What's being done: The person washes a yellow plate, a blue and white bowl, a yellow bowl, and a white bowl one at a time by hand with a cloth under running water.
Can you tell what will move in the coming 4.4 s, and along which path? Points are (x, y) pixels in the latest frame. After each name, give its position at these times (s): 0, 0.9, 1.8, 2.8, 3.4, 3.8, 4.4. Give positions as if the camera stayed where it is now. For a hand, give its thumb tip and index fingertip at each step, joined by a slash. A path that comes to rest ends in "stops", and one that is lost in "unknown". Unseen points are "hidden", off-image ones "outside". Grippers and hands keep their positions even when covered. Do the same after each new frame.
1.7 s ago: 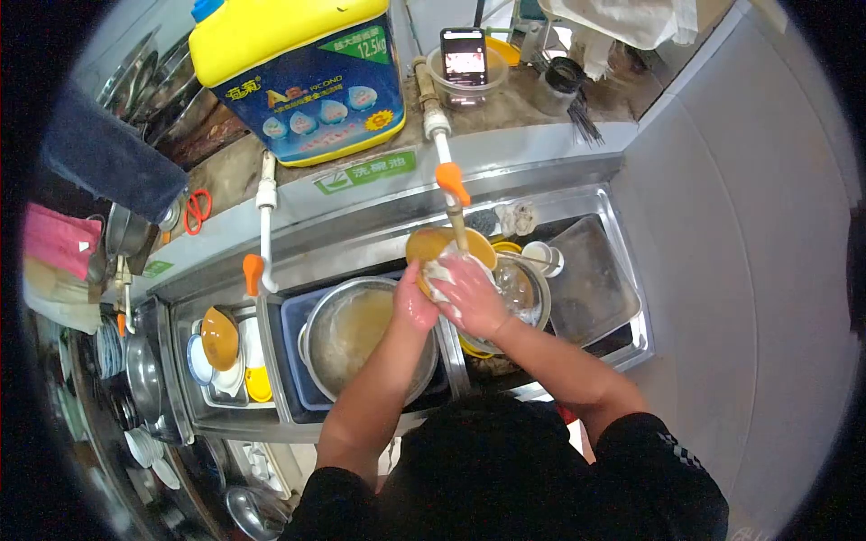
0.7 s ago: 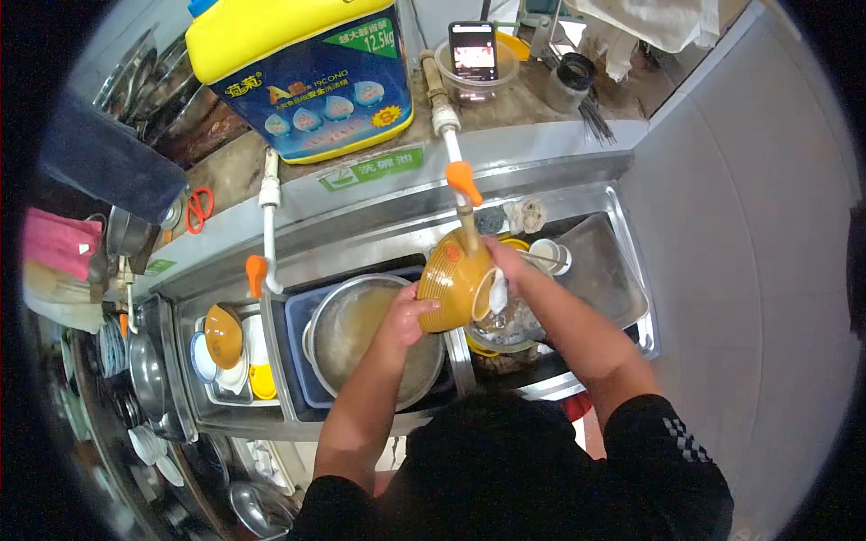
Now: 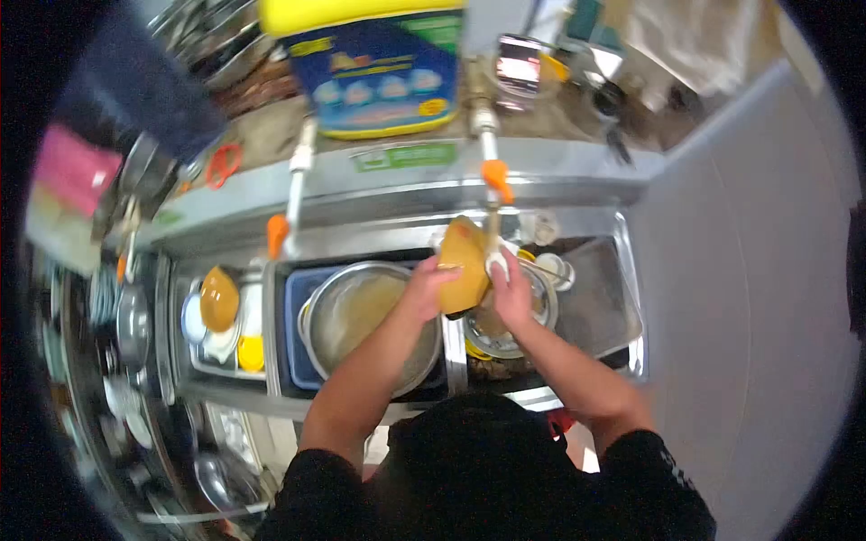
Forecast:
yellow and black bowl: (463, 268) (207, 297) (217, 295) stops
yellow and black bowl: hidden (503, 305) (503, 305) (502, 303) (499, 306) (539, 300) (496, 275)
white dishcloth: (497, 265) (517, 322) (527, 349) (516, 340) (517, 338) (562, 319) (543, 313)
left hand: (456, 270)/(464, 255) (214, 310)/(214, 307) (284, 309)/(272, 295) (368, 419)/(360, 411) (368, 404)/(363, 398) (396, 375)/(390, 370) (463, 299)/(470, 279)
right hand: (495, 273)/(503, 253) (510, 320)/(515, 312) (536, 328)/(535, 323) (517, 315)/(519, 313) (517, 311)/(521, 309) (554, 286)/(558, 282) (544, 273)/(540, 280)

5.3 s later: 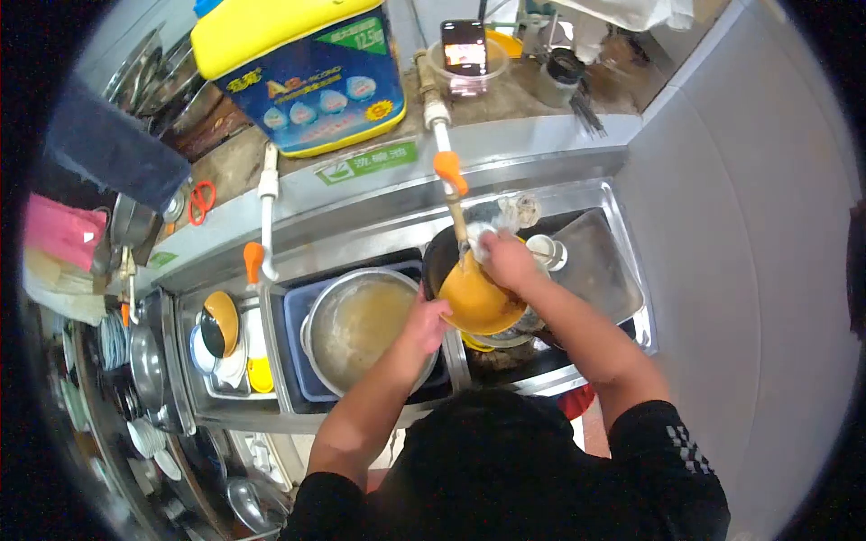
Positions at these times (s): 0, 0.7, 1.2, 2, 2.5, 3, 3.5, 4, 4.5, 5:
yellow and black bowl: (472, 281) (488, 276) (474, 261) (451, 263) (458, 247) (466, 259) (469, 277) (484, 285) (458, 280) (450, 279)
white dishcloth: (480, 241) (441, 269) (443, 292) (463, 297) (454, 300) (468, 301) (496, 300) (517, 304) (484, 224) (449, 243)
left hand: (449, 311)/(443, 277) (465, 312)/(455, 283) (422, 289)/(442, 273) (420, 267)/(430, 256) (435, 278)/(438, 255) (431, 272)/(434, 254) (436, 268)/(441, 267) (467, 254)/(464, 258) (438, 288)/(453, 267) (445, 292)/(448, 272)
right hand: (478, 274)/(476, 255) (429, 267)/(445, 251) (442, 312)/(450, 291) (480, 308)/(458, 291) (473, 313)/(452, 291) (486, 310)/(466, 292) (506, 313)/(493, 299) (501, 293)/(498, 275) (473, 240)/(474, 223) (445, 237)/(448, 226)

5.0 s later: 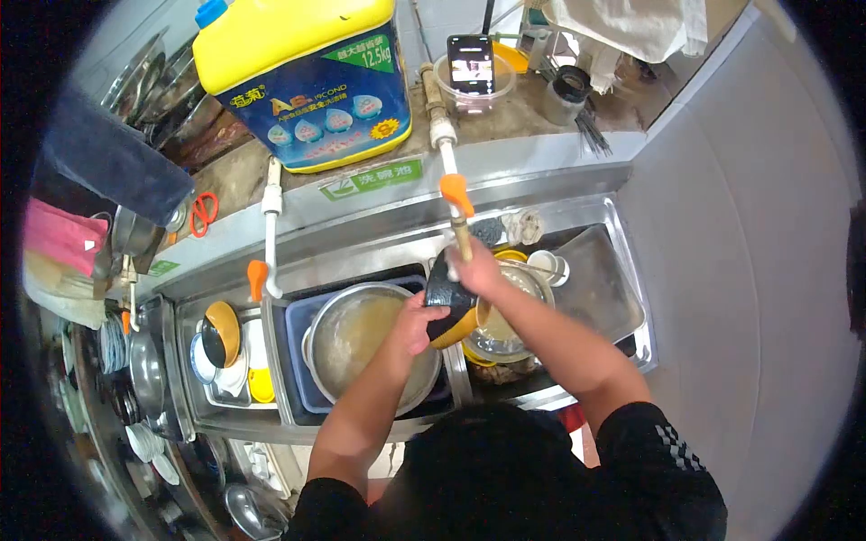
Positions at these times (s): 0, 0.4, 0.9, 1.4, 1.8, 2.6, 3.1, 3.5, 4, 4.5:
yellow and black bowl: (453, 298) (451, 297) (447, 314) (449, 273) (454, 280) (445, 304) (440, 293) (461, 279) (481, 276) (457, 289)
white dishcloth: (453, 261) (460, 268) (432, 269) (434, 286) (465, 305) (422, 283) (508, 314) (501, 317) (467, 319) (476, 314)
left hand: (449, 312)/(452, 291) (449, 314)/(451, 291) (449, 307)/(451, 287) (417, 270)/(438, 269) (417, 272)/(435, 266) (442, 301)/(444, 277) (407, 295)/(416, 278) (436, 258)/(454, 259) (447, 280)/(454, 273) (424, 286)/(426, 264)
right hand: (449, 255)/(452, 244) (450, 257)/(456, 251) (436, 271)/(444, 253) (438, 298)/(436, 274) (467, 328)/(461, 302) (436, 295)/(425, 271) (496, 272)/(477, 278) (484, 299)/(483, 284) (480, 329)/(468, 313) (486, 321)/(467, 310)

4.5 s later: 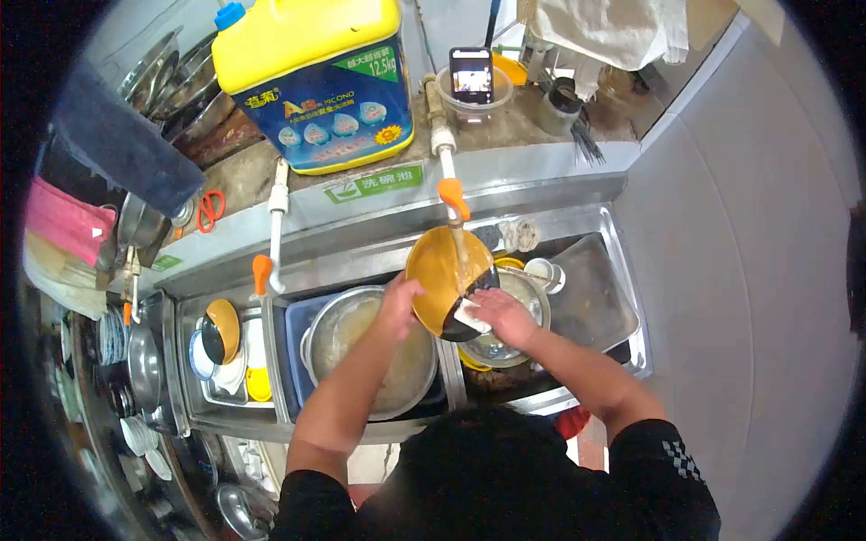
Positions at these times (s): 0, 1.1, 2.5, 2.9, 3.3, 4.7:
yellow and black bowl: (451, 281) (348, 341) (219, 330) stops
white dishcloth: (471, 315) (497, 337) (513, 362) (369, 229) (231, 42) (567, 304)
left hand: (421, 285)/(424, 265) (321, 346)/(325, 339) (224, 364)/(228, 365) (208, 244)/(199, 227) (192, 20)/outside (473, 352)/(472, 350)
right hand: (481, 322)/(463, 311) (509, 350)/(498, 334) (508, 358)/(513, 341) (378, 221)/(356, 208) outside/(216, 5) (576, 273)/(568, 266)

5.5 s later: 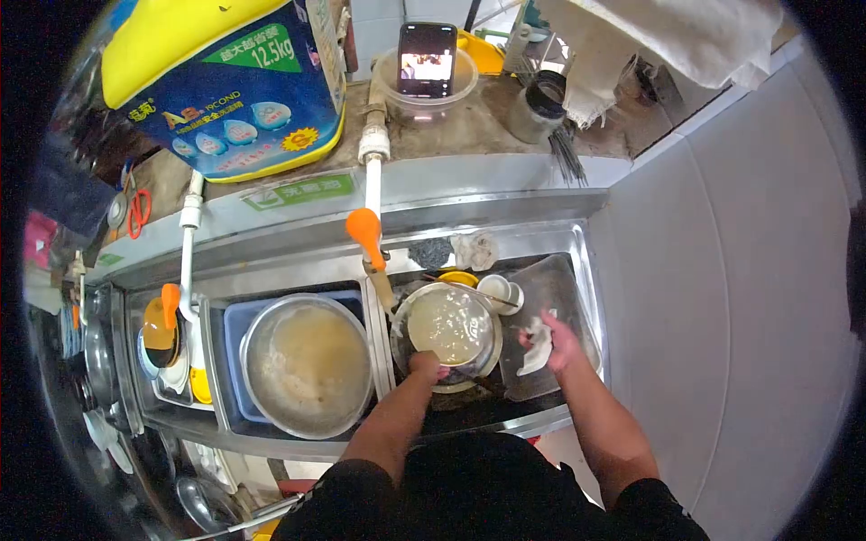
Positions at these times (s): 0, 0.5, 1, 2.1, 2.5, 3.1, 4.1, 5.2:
white dishcloth: (537, 345) (517, 349) (440, 348) (390, 347) (364, 312) (374, 327) (383, 310) (379, 332)
white bowl with yellow rim patch: (448, 325) (442, 339) (419, 335) (408, 316) (430, 329) (432, 347) (422, 315) (401, 291)
left hand: (433, 353)/(435, 353) (416, 352)/(403, 333) (391, 364)/(383, 339) (373, 348)/(369, 311) (384, 353)/(384, 325) (387, 357)/(393, 327) (379, 346)/(374, 307) (359, 323)/(354, 283)
right hand: (542, 310)/(536, 315) (522, 322)/(514, 324) (453, 324)/(443, 311) (404, 345)/(397, 327) (375, 336)/(365, 309) (388, 329)/(381, 317) (391, 323)/(400, 300) (392, 354)/(381, 324)

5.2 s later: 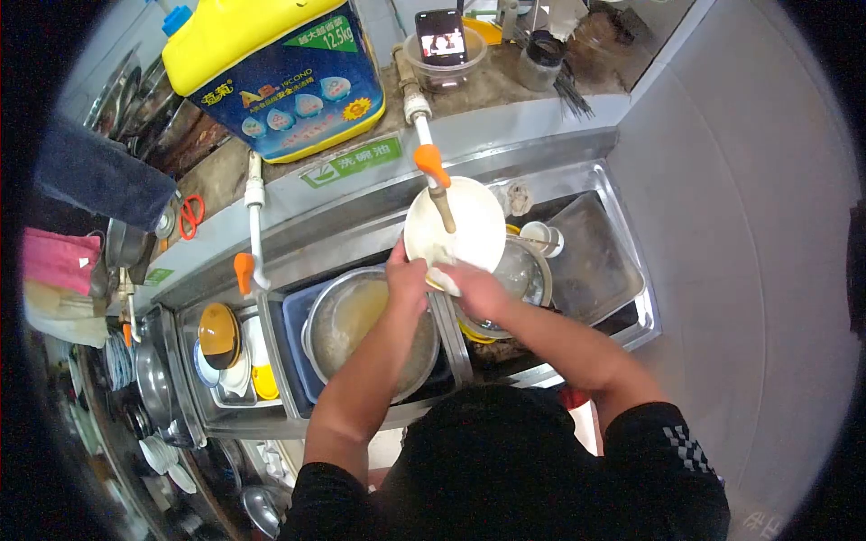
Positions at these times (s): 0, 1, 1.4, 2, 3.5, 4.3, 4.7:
white dishcloth: (442, 272) (466, 276) (473, 282) (465, 258) (466, 290) (456, 298) (463, 281)
white bowl with yellow rim patch: (456, 233) (460, 256) (466, 264) (460, 262) (447, 259) (460, 249) (466, 238)
left hand: (424, 264)/(414, 231) (430, 282)/(427, 249) (435, 289)/(433, 255) (431, 285)/(426, 254) (413, 270)/(419, 251) (436, 273)/(430, 251) (452, 270)/(435, 250)
right hand: (457, 291)/(443, 264) (473, 258)/(476, 257) (482, 263)/(484, 257) (478, 242)/(488, 244) (472, 301)/(456, 289) (476, 305)/(451, 289) (474, 293)/(459, 276)

